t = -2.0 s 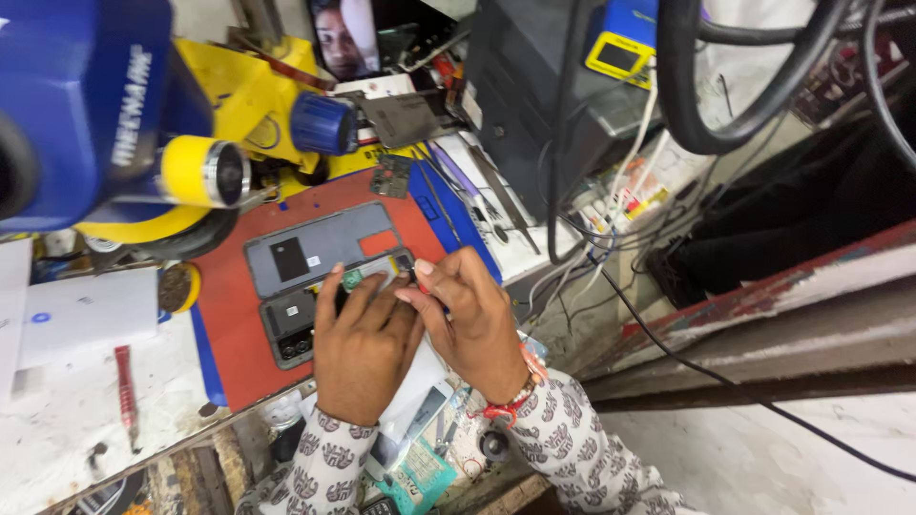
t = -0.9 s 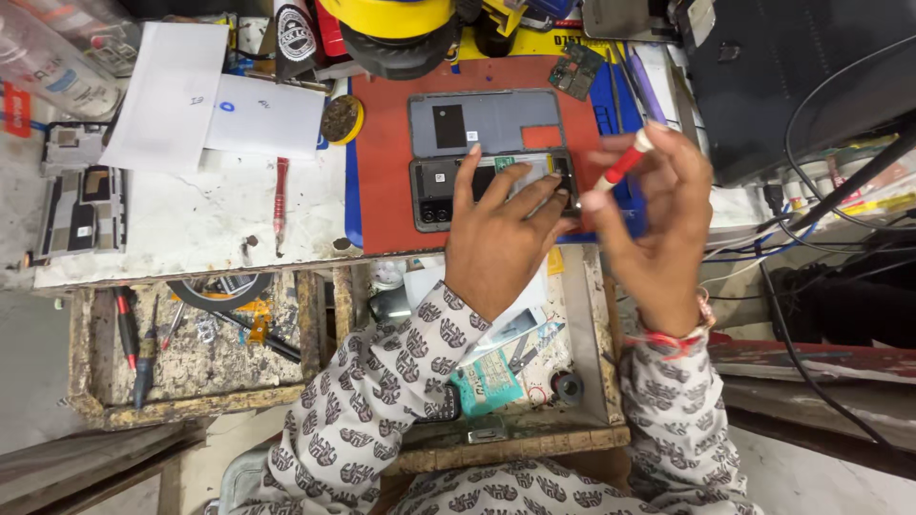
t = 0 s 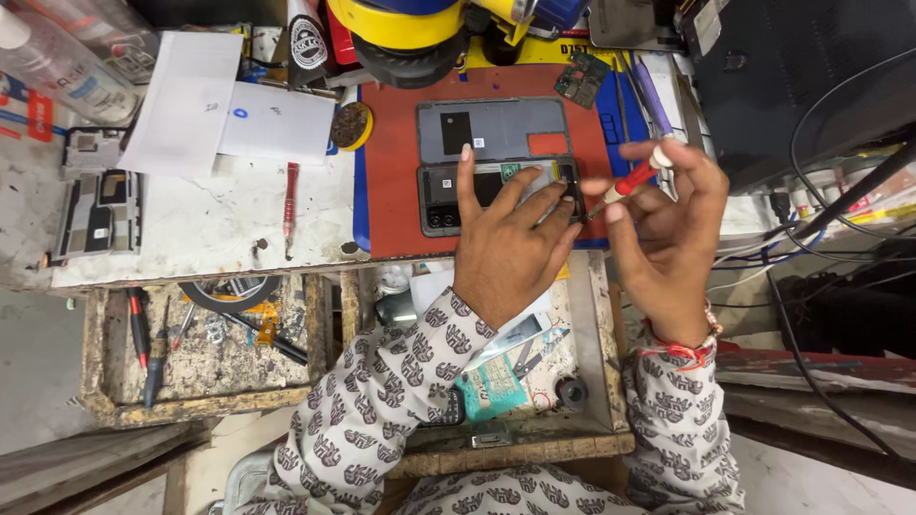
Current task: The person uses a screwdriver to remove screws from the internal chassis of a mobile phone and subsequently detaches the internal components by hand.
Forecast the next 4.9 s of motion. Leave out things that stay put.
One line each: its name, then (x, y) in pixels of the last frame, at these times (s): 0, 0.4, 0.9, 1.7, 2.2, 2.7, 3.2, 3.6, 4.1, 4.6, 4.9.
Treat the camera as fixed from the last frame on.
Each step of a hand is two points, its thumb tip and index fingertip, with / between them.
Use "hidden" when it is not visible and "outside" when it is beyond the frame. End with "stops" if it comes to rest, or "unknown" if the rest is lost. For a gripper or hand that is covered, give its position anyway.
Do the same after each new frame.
red and white screwdriver: (630, 183) (630, 191) (660, 180) (648, 189) (623, 204) (597, 189) (604, 196) (618, 181) (616, 183) (619, 179) (612, 186)
left hand: (578, 229)/(566, 205) (570, 236)/(565, 210) (578, 227)/(563, 205) (559, 232)/(560, 183) (567, 235)/(561, 185) (574, 235)/(558, 198) (568, 232)/(555, 186) (567, 239)/(557, 198) stops
right hand: (596, 209)/(671, 140) (597, 199)/(666, 144) (631, 194)/(727, 155) (618, 196)/(716, 164) (590, 209)/(668, 175) (580, 200)/(616, 153) (579, 205)/(634, 166) (595, 201)/(670, 138) (596, 207)/(657, 151) (594, 207)/(661, 150) (590, 211)/(656, 149)

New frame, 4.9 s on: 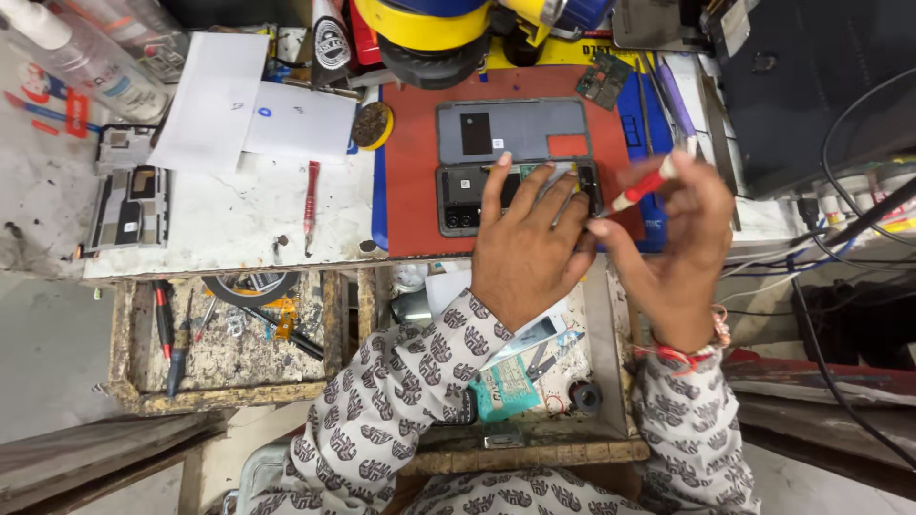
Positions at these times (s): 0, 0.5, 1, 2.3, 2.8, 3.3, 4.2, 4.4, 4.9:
red and white screwdriver: (640, 189) (655, 181) (698, 198) (693, 238) (716, 242) (658, 150) (636, 148) (631, 146) (650, 156)
left hand: (590, 240)/(581, 198) (595, 235)/(582, 199) (583, 231)/(592, 205) (628, 260)/(636, 236) (512, 242)/(513, 204) (502, 237)/(482, 177) (481, 231)/(448, 164) (477, 232)/(449, 164) (480, 232)/(457, 165)
right hand: (615, 214)/(688, 152) (615, 208)/(706, 152) (662, 199)/(764, 188) (687, 240)/(709, 242) (702, 237)/(790, 225) (645, 153)/(709, 111) (601, 159)/(661, 119) (605, 162)/(655, 117) (617, 162)/(680, 124)

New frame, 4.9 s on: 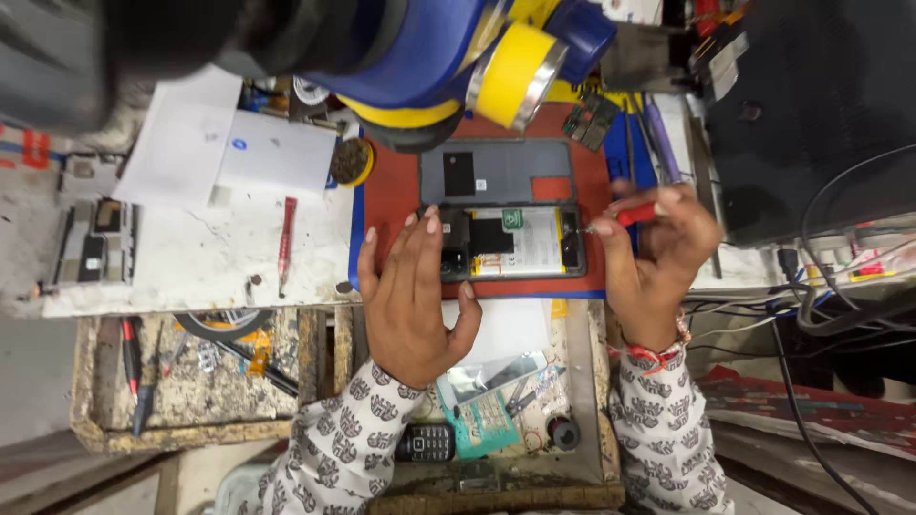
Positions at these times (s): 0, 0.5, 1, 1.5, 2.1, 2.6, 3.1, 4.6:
red and white screwdriver: (630, 216) (625, 204) (626, 201) (628, 188) (630, 192) (652, 194) (616, 265) (580, 202)
left hand: (456, 281)/(431, 220) (461, 282)/(441, 220) (464, 282)/(445, 222) (467, 283)/(446, 223) (468, 282)/(453, 225) (495, 282)/(482, 243) (555, 293)/(548, 256) (441, 319)/(390, 257)
right hand: (597, 216)/(660, 190) (597, 215)/(662, 166) (590, 224)/(659, 159) (595, 206)/(662, 147) (601, 207)/(675, 148) (624, 202)/(715, 165) (602, 259)/(630, 265) (524, 289)/(563, 213)

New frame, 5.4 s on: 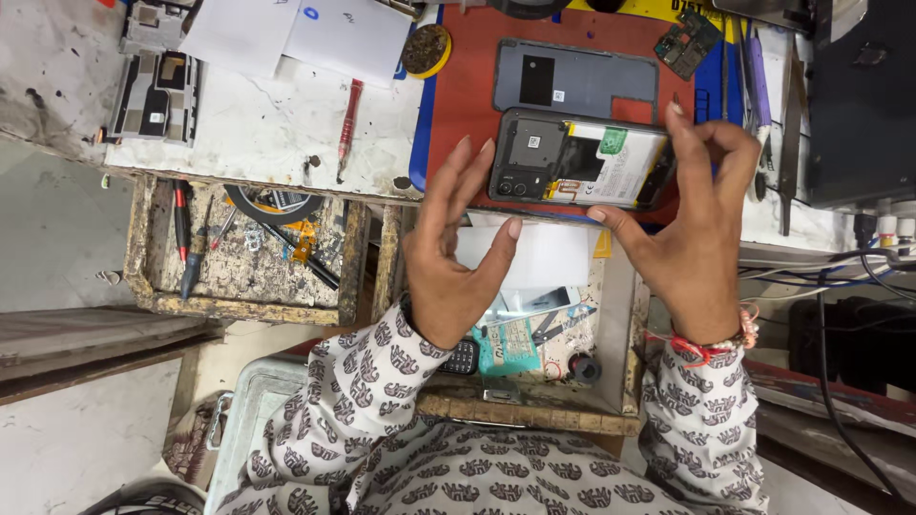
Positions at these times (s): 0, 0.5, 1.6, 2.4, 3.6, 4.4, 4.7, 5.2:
opened black smartphone with exposed battery: (584, 162) (600, 172) (560, 262) (583, 273) (535, 220) (528, 171) (518, 158) (513, 146)
left hand: (513, 227)/(463, 139) (535, 248)/(491, 158) (561, 256)/(557, 189) (596, 319)/(608, 294) (573, 236)/(577, 208) (535, 185)/(530, 163) (501, 163)/(492, 126) (485, 142)/(478, 99)
right hand: (589, 215)/(668, 112) (598, 226)/(684, 140) (570, 316)/(664, 261) (596, 317)/(675, 344) (588, 215)/(618, 207) (602, 172)/(647, 161) (591, 156)/(640, 142) (593, 151)/(631, 122)

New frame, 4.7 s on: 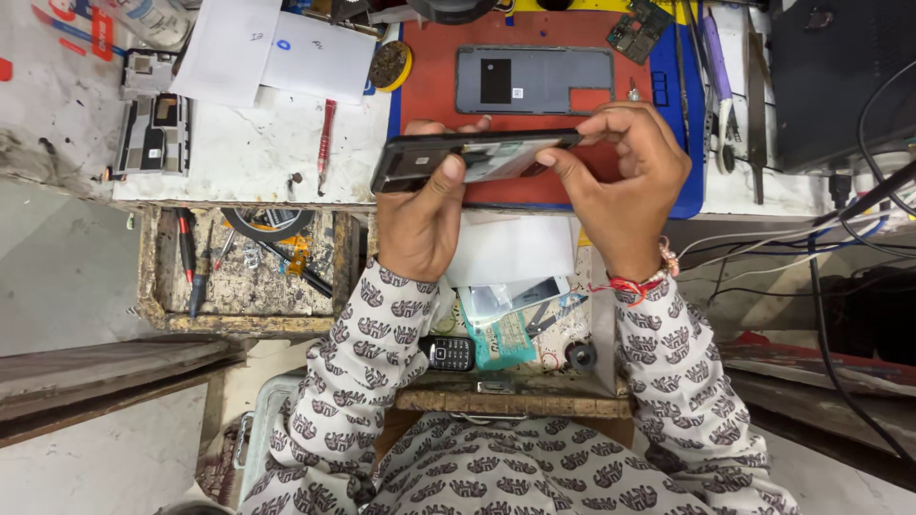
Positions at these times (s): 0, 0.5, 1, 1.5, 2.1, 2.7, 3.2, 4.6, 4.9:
opened black smartphone with exposed battery: (477, 159) (473, 148) (495, 284) (506, 302) (501, 288) (497, 277) (486, 265) (466, 232) (464, 230)
left hand: (453, 164)/(442, 131) (438, 147)/(430, 109) (387, 244)/(523, 235) (489, 260)/(562, 232) (443, 244)/(536, 205) (440, 221)/(526, 195) (427, 220)/(504, 189) (375, 200)/(482, 138) (380, 199)/(478, 134)
right hand: (542, 148)/(585, 130) (546, 144)/(577, 112) (548, 234)/(547, 201) (551, 271)/(565, 234) (529, 253)/(562, 206) (517, 249)/(541, 210) (507, 246)/(530, 218) (488, 292)/(520, 262) (490, 290)/(521, 266)

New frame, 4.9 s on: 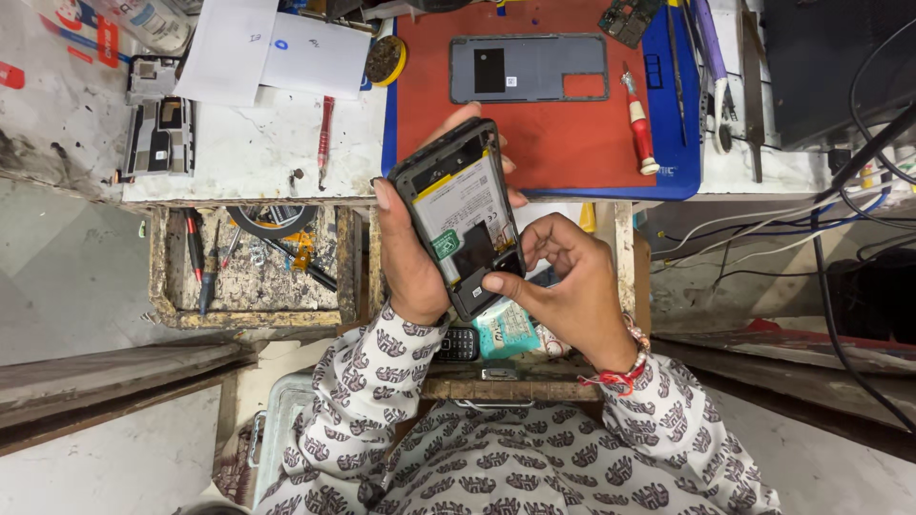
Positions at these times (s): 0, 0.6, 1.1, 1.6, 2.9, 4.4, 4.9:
opened black smartphone with exposed battery: (459, 219) (452, 213) (438, 184) (445, 182) (463, 198) (464, 200) (472, 189)
left hand: (369, 188)/(469, 120) (360, 209)/(439, 131) (338, 199)/(382, 111) (337, 175)/(382, 92) (440, 169)/(403, 82) (457, 181)/(420, 68) (474, 183)/(443, 80)
right hand: (489, 279)/(519, 253) (492, 272)/(523, 255) (476, 275)/(522, 183) (479, 279)/(527, 185) (505, 297)/(530, 225) (482, 303)/(541, 190) (489, 288)/(536, 205)

